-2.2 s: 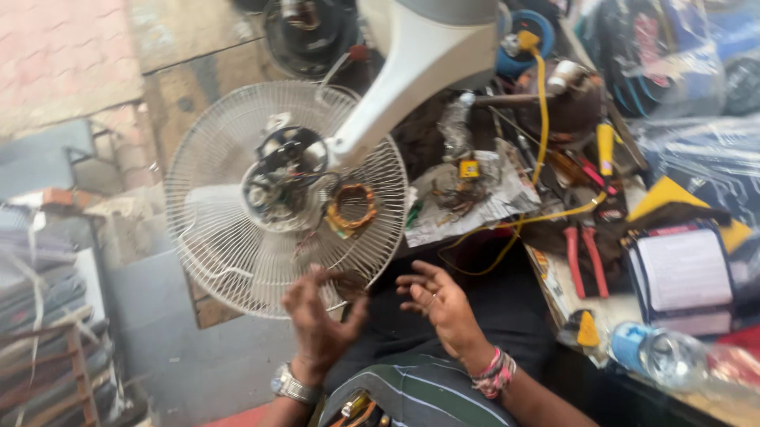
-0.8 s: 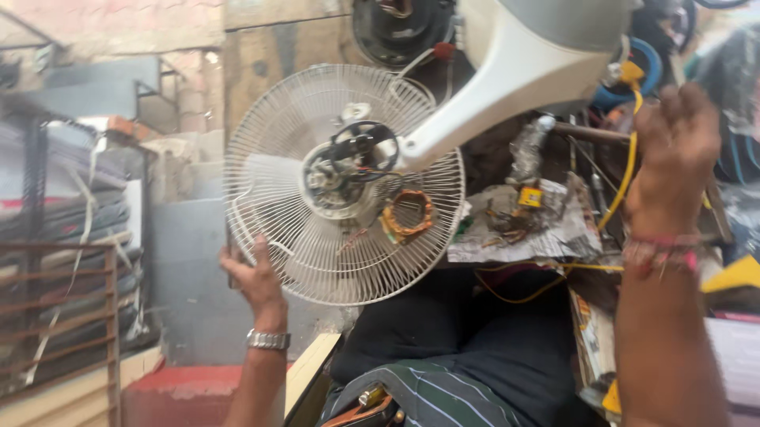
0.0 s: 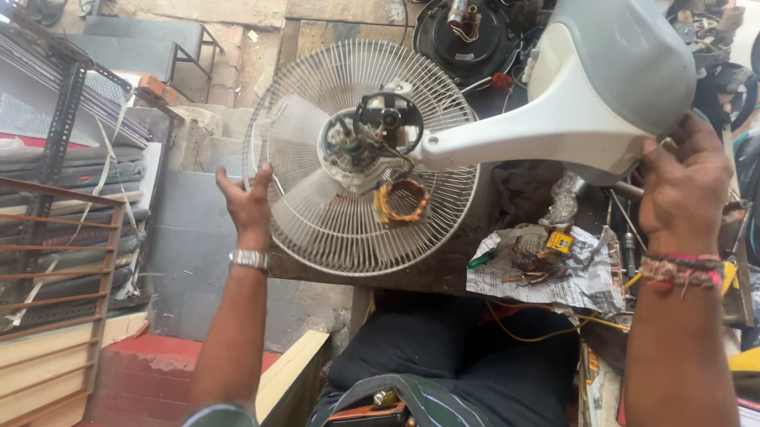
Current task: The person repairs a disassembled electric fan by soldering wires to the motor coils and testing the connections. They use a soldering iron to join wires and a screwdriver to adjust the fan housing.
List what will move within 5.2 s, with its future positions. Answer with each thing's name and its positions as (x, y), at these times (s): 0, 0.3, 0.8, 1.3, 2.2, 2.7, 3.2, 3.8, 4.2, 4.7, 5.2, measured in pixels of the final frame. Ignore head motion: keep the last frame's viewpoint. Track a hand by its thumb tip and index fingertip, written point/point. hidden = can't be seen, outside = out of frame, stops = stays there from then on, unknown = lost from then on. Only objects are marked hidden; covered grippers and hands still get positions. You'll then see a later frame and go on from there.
white table fan with wire cage: (433, 147) (423, 135) (420, 131) (403, 106) (381, 118) (379, 114) (388, 122) (433, 152) (465, 175) (473, 176) (473, 176)
left hand: (269, 169)/(221, 168) (263, 142)/(222, 138) (284, 186)/(245, 192) (257, 136)/(228, 138) (250, 96)/(229, 95) (252, 97)/(231, 99) (255, 121)/(235, 126) (313, 231)/(280, 236) (358, 283)/(333, 281) (336, 237)/(327, 222) (412, 196)/(400, 163)
right hand: (645, 141)/(669, 105) (612, 154)/(651, 111) (614, 148)/(642, 117) (575, 171)/(604, 135) (485, 271)/(516, 235) (474, 277)/(513, 237) (494, 272)/(535, 234) (609, 205)/(638, 180) (571, 276)/(596, 257) (509, 374)/(512, 360) (500, 368)/(502, 357)

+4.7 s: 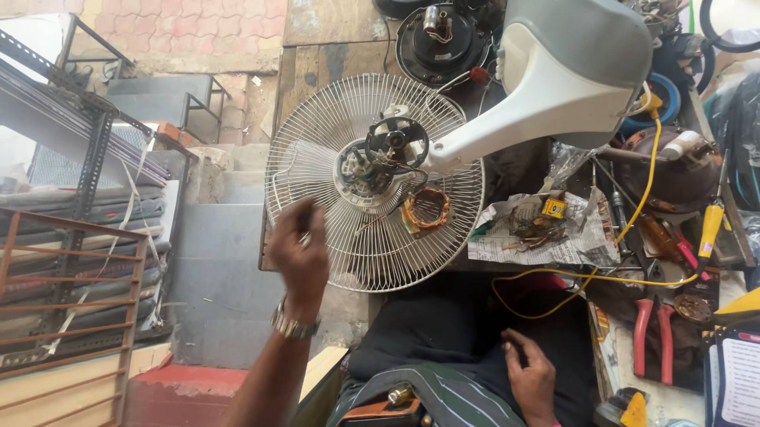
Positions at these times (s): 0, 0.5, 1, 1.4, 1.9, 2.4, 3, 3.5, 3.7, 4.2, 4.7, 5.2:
white table fan with wire cage: (442, 154) (442, 154) (442, 154) (442, 154) (442, 154) (442, 154) (442, 154) (442, 154) (446, 157) (418, 133) (366, 123) (350, 119)
left hand: (323, 214)/(313, 201) (390, 175)/(376, 147) (391, 184)/(387, 171) (380, 201)/(393, 178) (380, 199)/(393, 177) (374, 187)/(379, 162) (379, 173)/(374, 166) (335, 229)/(302, 211) (359, 271)/(306, 255) (304, 209)/(264, 195) (262, 168)/(233, 177) (264, 124)/(234, 119)
right hand: (507, 343)/(509, 330) (500, 342)/(500, 332) (498, 338)/(498, 328) (497, 338)/(497, 329) (497, 338)/(497, 329) (496, 337)/(496, 329) (496, 336)/(496, 328) (544, 283)/(546, 275) (607, 156)/(642, 133) (584, 126)/(604, 88) (491, 200)/(522, 161) (416, 281)/(452, 223)

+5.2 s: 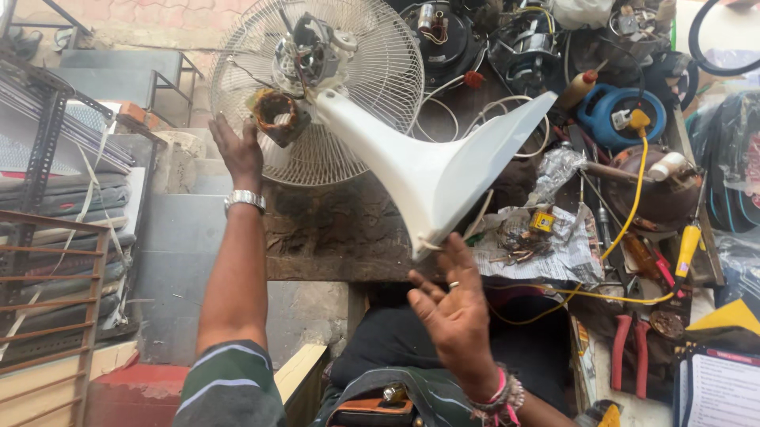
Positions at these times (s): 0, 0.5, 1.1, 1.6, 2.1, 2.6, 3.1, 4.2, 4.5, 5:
white table fan with wire cage: (344, 119) (349, 117) (372, 127) (368, 128) (366, 124) (361, 122) (362, 130) stops
orange-handled screwdriver: (631, 242) (631, 242) (631, 242) (631, 242) (619, 229) (658, 293) (499, 320) (507, 303) (509, 292) (508, 297)
left hand: (249, 118)/(216, 111) (322, 188)/(288, 164) (440, 230)/(428, 176) (432, 235)/(418, 195) (424, 241)/(422, 193) (421, 237)/(420, 188) (434, 233)/(416, 189) (430, 231)/(418, 190) (429, 236)/(421, 191) (429, 244)/(422, 193)
right hand: (416, 292)/(453, 233) (469, 299)/(479, 270) (464, 266)/(463, 252) (625, 264)/(636, 256) (626, 236)/(628, 233) (665, 305)/(675, 307) (512, 348)/(516, 321) (532, 328)/(541, 294) (555, 321)/(552, 304) (555, 332)/(550, 309)

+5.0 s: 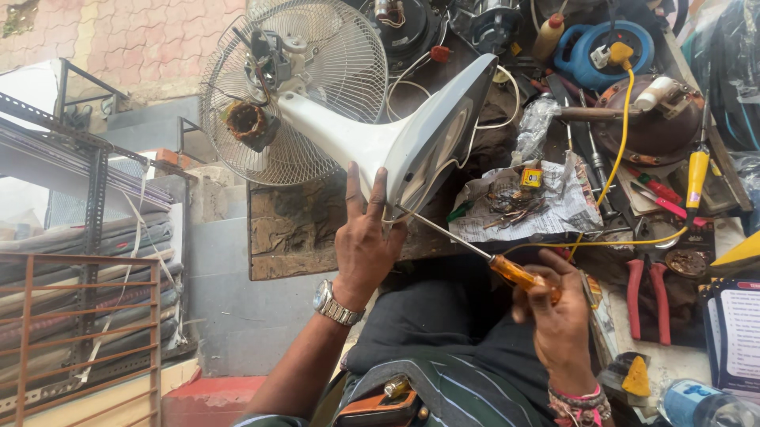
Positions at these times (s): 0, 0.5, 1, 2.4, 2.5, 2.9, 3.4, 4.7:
orange-handled screwdriver: (490, 259) (491, 257) (489, 254) (481, 261) (483, 258) (476, 268) (476, 268) (482, 259)
left hand: (401, 218)/(377, 167) (401, 215)/(375, 167) (400, 221)/(374, 169) (401, 213)/(345, 179) stops
right hand: (541, 286)/(537, 264) (545, 272)/(532, 262) (544, 277)/(532, 269) (525, 279)/(515, 262) (513, 288)/(516, 273) (511, 292)/(509, 276) (528, 276)/(505, 276) (522, 289)/(527, 264)

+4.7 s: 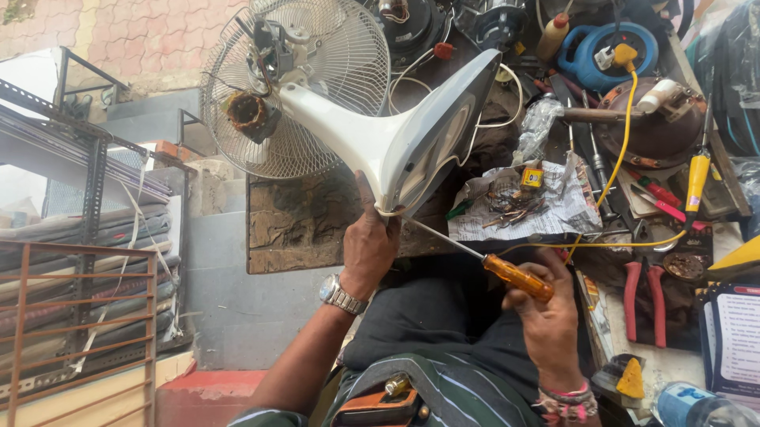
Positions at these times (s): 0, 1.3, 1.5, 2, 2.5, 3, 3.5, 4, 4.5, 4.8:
white table fan with wire cage: (312, 113) (304, 117) (307, 117) (306, 116) (307, 116) (306, 120) (306, 121) (297, 101) (296, 114) (297, 114)
right hand: (522, 289)/(528, 264) (540, 261)/(515, 263) (539, 272)/(529, 257) (532, 280)/(523, 267) (540, 269)/(529, 259) (537, 271)/(530, 256) (534, 268)/(525, 259) (512, 272)/(510, 261) (537, 270)/(537, 249) (533, 262)/(511, 264)

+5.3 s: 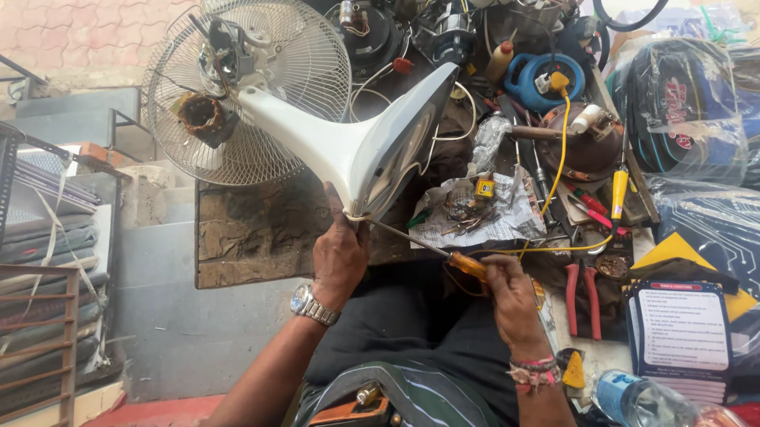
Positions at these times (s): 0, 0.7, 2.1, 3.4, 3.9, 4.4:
right hand: (492, 270)/(482, 261) (486, 284)/(477, 266) (506, 263)/(503, 258) (502, 273)/(490, 268) (498, 275)/(489, 264) (498, 277)/(491, 270)

